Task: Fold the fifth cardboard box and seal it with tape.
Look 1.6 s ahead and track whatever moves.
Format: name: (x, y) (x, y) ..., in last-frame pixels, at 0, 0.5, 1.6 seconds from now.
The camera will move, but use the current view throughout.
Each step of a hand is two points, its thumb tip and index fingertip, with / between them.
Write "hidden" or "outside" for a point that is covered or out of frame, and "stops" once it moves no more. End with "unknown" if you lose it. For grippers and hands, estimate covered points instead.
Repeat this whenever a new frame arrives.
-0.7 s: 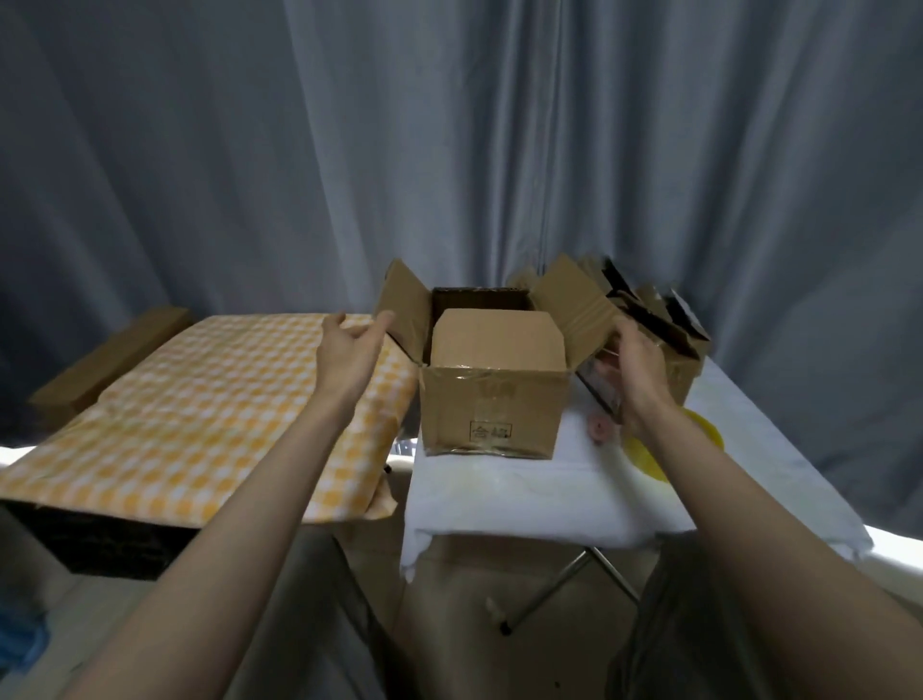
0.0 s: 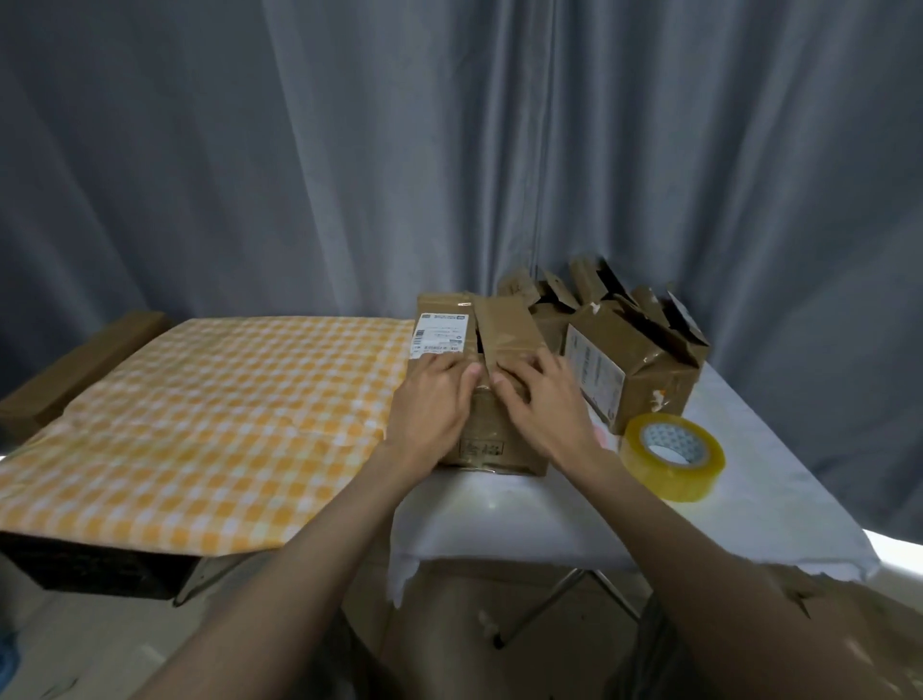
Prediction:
brown cardboard box with white shipping label: (482, 387) (471, 377) (454, 316)
left hand: (476, 363)/(478, 360) (448, 335)/(420, 337) (417, 284)/(410, 295)
right hand: (500, 373)/(501, 359) (517, 339)/(538, 336) (493, 287)/(500, 288)

